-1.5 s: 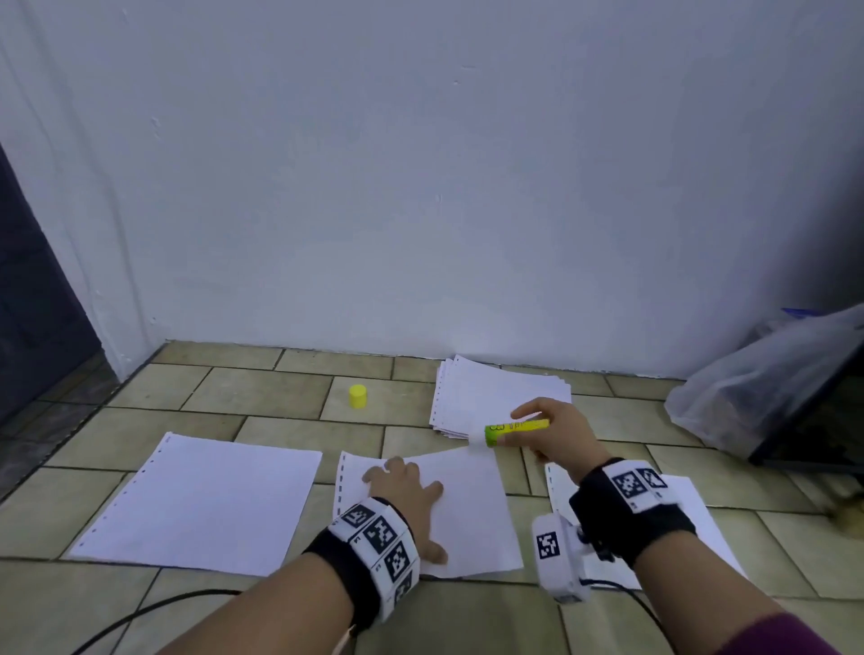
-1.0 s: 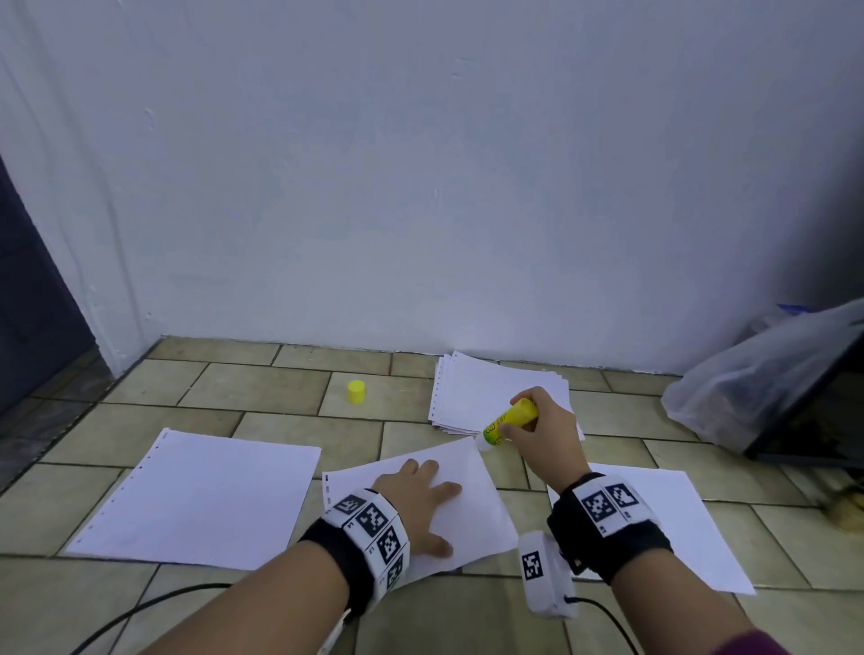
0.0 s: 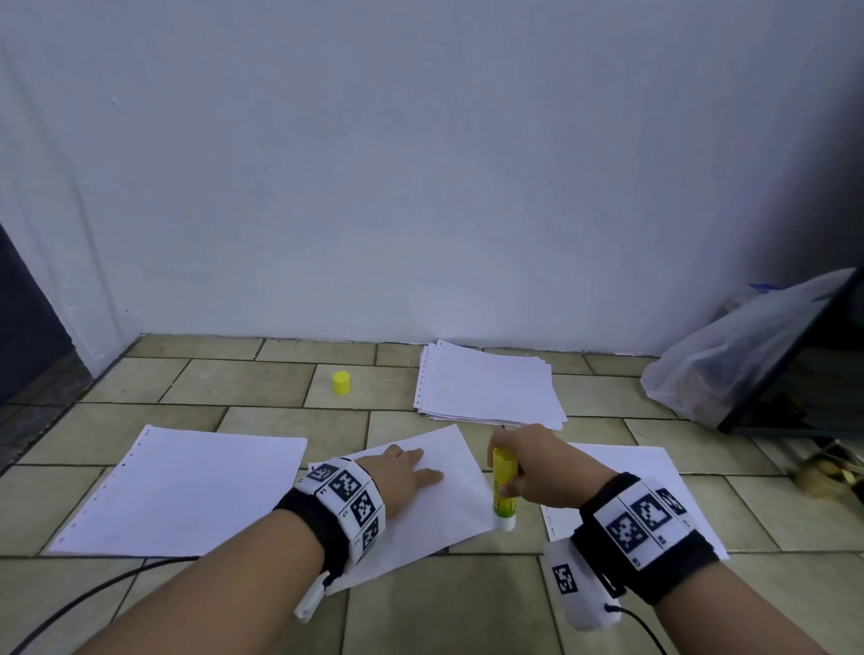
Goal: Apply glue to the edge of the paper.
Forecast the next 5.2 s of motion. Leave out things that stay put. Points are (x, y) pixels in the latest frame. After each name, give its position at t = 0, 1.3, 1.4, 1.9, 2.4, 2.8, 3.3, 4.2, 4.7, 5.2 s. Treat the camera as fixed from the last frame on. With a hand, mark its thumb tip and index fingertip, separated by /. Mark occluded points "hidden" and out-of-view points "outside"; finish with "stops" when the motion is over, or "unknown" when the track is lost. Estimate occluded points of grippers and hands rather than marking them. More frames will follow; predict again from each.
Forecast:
yellow glue stick: (505, 486) (433, 420) (445, 433) (513, 482) (501, 424) (458, 422) (485, 462) (484, 441) (423, 423) (471, 462)
white perforated paper sheet: (408, 502) (425, 520) (427, 520) (431, 523) (420, 528) (413, 520) (410, 517) (419, 532) (421, 526) (425, 523)
left hand: (410, 494)/(439, 466) (400, 518)/(407, 464) (401, 518)/(415, 465) (406, 530)/(432, 472) (417, 545)/(445, 482) (417, 535)/(429, 467) (415, 532)/(431, 468) (403, 539)/(417, 474) (415, 528)/(408, 468) (395, 513)/(412, 462)
right hand: (498, 487)/(488, 461) (435, 419)/(429, 401) (445, 431)/(438, 413) (509, 482)/(495, 463) (504, 423)/(495, 406) (460, 422)/(454, 403) (487, 461)/(474, 448) (488, 438)/(480, 423) (426, 427)/(419, 407) (472, 461)/(461, 445)

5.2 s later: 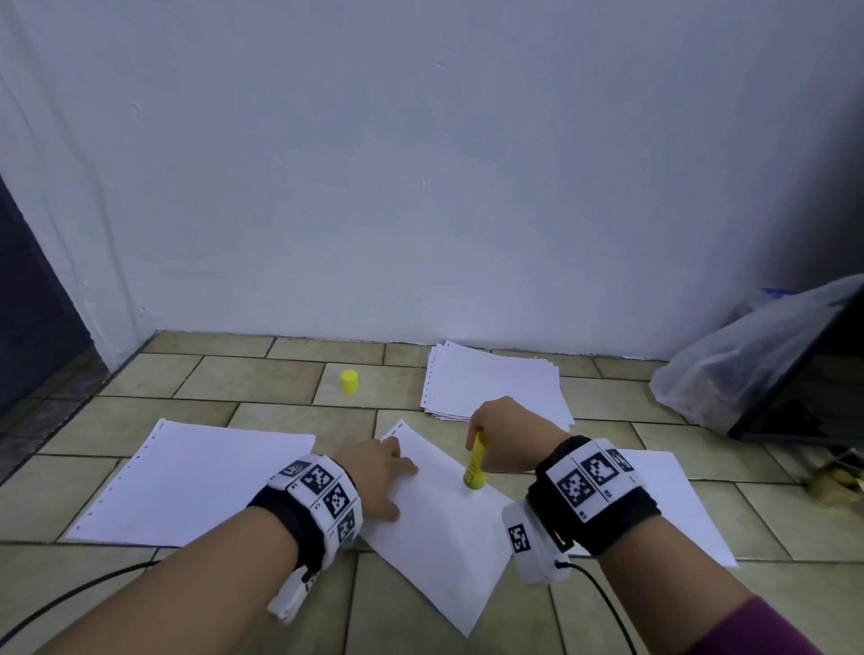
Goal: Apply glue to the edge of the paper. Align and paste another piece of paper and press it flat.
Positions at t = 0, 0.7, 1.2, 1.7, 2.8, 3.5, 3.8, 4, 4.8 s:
yellow glue stick: (477, 462) (512, 394) (408, 391) (400, 395) stops
white perforated paper sheet: (429, 521) (428, 513) (418, 498) (409, 546) stops
white perforated paper sheet: (655, 500) (655, 500) (655, 500) (655, 500) (623, 497) (455, 485) (452, 487) (450, 492) (439, 494)
left hand: (401, 511)/(417, 461) (394, 525)/(389, 452) (378, 517)/(385, 441) (382, 516)/(381, 437) (388, 515)/(384, 435) (384, 515)/(381, 446) (380, 517)/(374, 456) (369, 521)/(364, 462) (353, 528)/(365, 448)
right hand: (478, 461)/(466, 445) (521, 382)/(519, 396) (401, 404)/(408, 390) (398, 413)/(412, 394) (605, 465)/(610, 481) (407, 466)/(413, 457) (394, 487)/(407, 475) (390, 489)/(406, 478) (379, 485)/(390, 475)

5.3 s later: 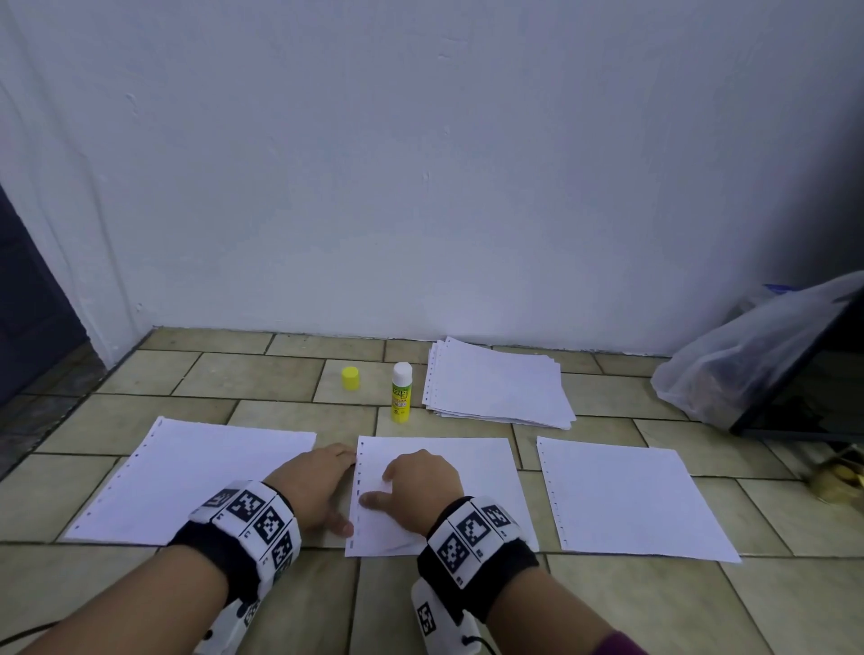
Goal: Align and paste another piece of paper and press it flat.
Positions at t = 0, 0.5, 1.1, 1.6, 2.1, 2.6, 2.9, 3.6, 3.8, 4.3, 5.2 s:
white perforated paper sheet: (440, 493) (439, 495) (439, 495) (439, 500) (432, 537) (433, 530) (434, 531) (433, 504) (433, 504) (420, 525) (437, 536)
left hand: (356, 522)/(367, 443) (356, 531)/(364, 448) (366, 529)/(365, 442) (386, 522)/(367, 451) (410, 528)/(402, 485) (402, 531)/(384, 444) (398, 534)/(385, 446) (380, 534)/(378, 443) (381, 532)/(372, 442) (395, 493)/(369, 459) (400, 527)/(396, 449)
right hand: (365, 490)/(392, 479) (402, 487)/(393, 474) (394, 500)/(394, 443) (469, 499)/(491, 446) (416, 514)/(440, 465) (418, 492)/(421, 442) (425, 500)/(440, 440) (374, 525)/(374, 452) (405, 514)/(410, 454) (452, 521)/(460, 461) (446, 500)/(442, 452)

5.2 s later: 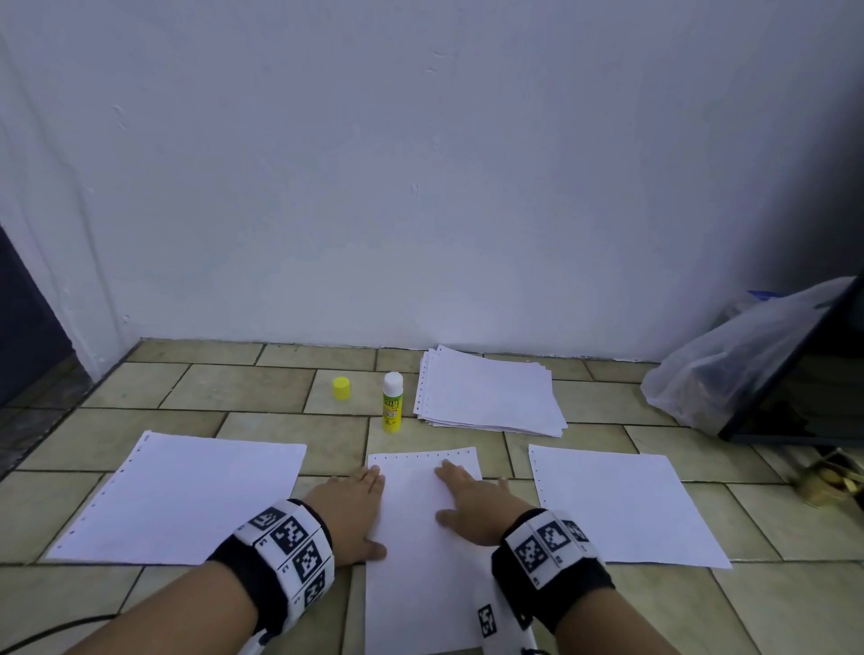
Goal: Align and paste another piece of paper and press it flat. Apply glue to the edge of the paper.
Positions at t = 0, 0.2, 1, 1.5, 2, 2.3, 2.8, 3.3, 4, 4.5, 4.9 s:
white perforated paper sheet: (429, 548) (430, 548) (431, 522) (438, 522) (483, 485) (519, 367) (484, 382) (493, 388) stops
white perforated paper sheet: (185, 497) (185, 497) (185, 497) (185, 497) (185, 497) (185, 497) (185, 497) (185, 497) (185, 497) (186, 494) (301, 502)
left hand: (391, 540)/(388, 460) (395, 545)/(386, 466) (358, 522)/(358, 465) (358, 522)/(357, 466) (359, 523)/(355, 465) (358, 524)/(357, 463) (358, 526)/(357, 464) (358, 529)/(356, 465) (284, 507)/(287, 459) (274, 470)/(261, 464) (372, 475)/(377, 472)
right hand: (438, 511)/(434, 462) (438, 537)/(454, 469) (469, 555)/(500, 453) (488, 509)/(508, 451) (550, 496)/(530, 482) (582, 404)/(568, 385) (527, 402)/(527, 397) (528, 410)/(535, 380) (549, 521)/(550, 443) (554, 527)/(560, 487) (546, 505)/(557, 485)

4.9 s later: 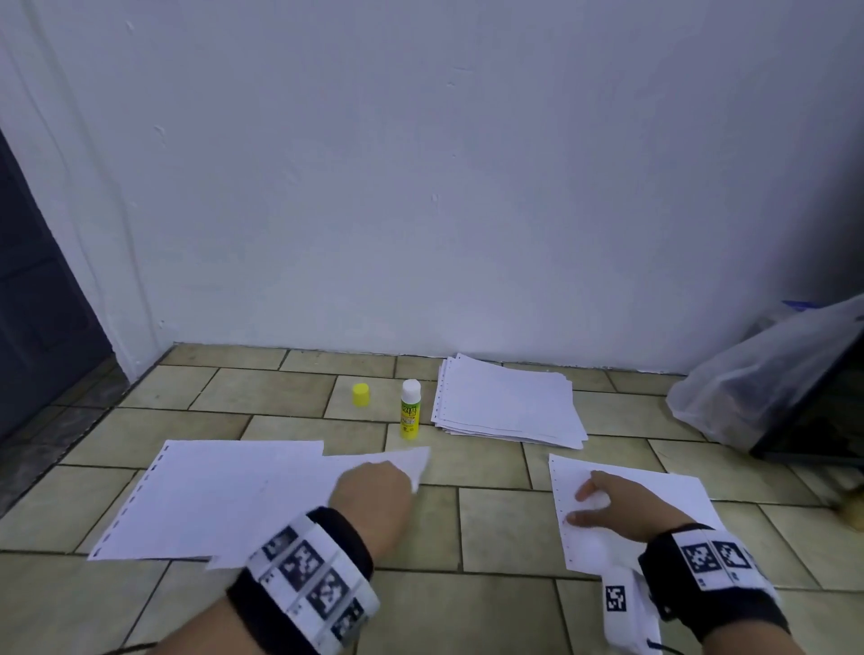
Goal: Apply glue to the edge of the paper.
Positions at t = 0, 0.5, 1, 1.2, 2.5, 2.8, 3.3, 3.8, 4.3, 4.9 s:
yellow glue stick: (409, 409) (409, 409) (409, 409) (411, 411) (503, 467) (523, 494) (519, 435) (452, 420) (469, 453) (524, 462)
white perforated paper sheet: (319, 505) (410, 515) (413, 515) (413, 515) (420, 526) (418, 527) (425, 559) (437, 527) stops
left hand: (388, 481)/(394, 478) (419, 530)/(438, 498) (417, 544)/(434, 496) (417, 543)/(427, 504) (432, 562)/(440, 478) (432, 563)/(438, 479) (434, 579)/(426, 491) (418, 554)/(413, 487) (413, 556)/(414, 482) (409, 540)/(434, 484)
right hand: (564, 518)/(576, 498) (582, 520)/(574, 499) (415, 424)/(424, 391) (407, 422)/(417, 405) (501, 479)/(494, 457) (521, 507)/(510, 481) (515, 441)/(518, 422) (451, 429)/(447, 411) (471, 459)/(459, 440) (527, 471)/(513, 454)

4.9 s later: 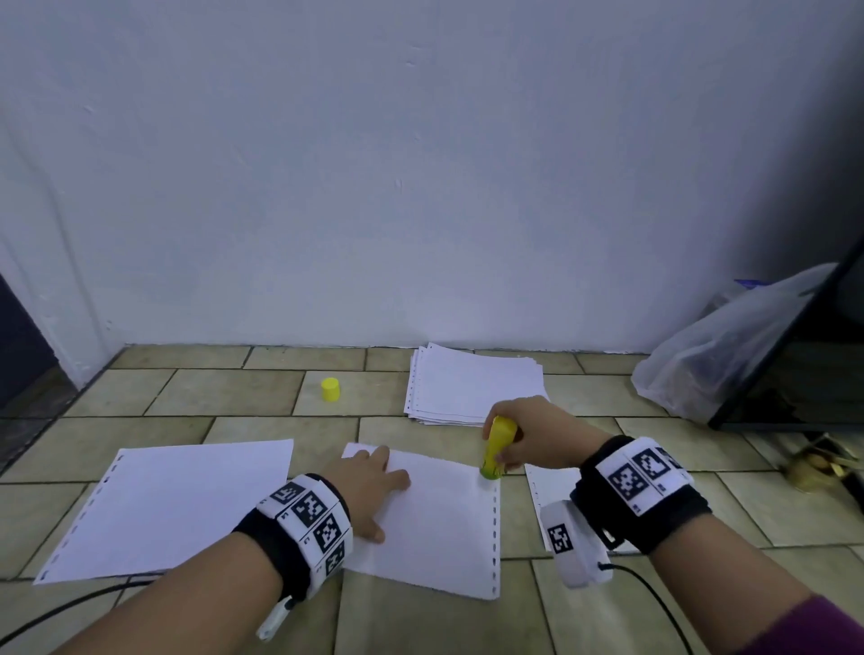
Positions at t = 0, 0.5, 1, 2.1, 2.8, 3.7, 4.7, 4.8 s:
yellow glue stick: (497, 448) (462, 421) (453, 435) (444, 424) (464, 457) (435, 389) (381, 400) (381, 400)
white perforated paper sheet: (419, 517) (406, 528) (404, 527) (414, 529) (419, 525) (419, 522) (418, 498) (425, 498)
left hand: (386, 533)/(409, 475) (411, 538)/(411, 474) (411, 537)/(410, 473) (411, 527)/(402, 463) (402, 517)/(387, 462) (366, 498)/(373, 458) (371, 517)/(366, 455) (370, 516)/(367, 456)
right hand: (500, 456)/(486, 441) (463, 430)/(457, 412) (454, 438)/(444, 421) (443, 434)/(437, 413) (465, 462)/(449, 445) (447, 387)/(436, 391) (400, 406)/(401, 384) (441, 406)/(437, 392)

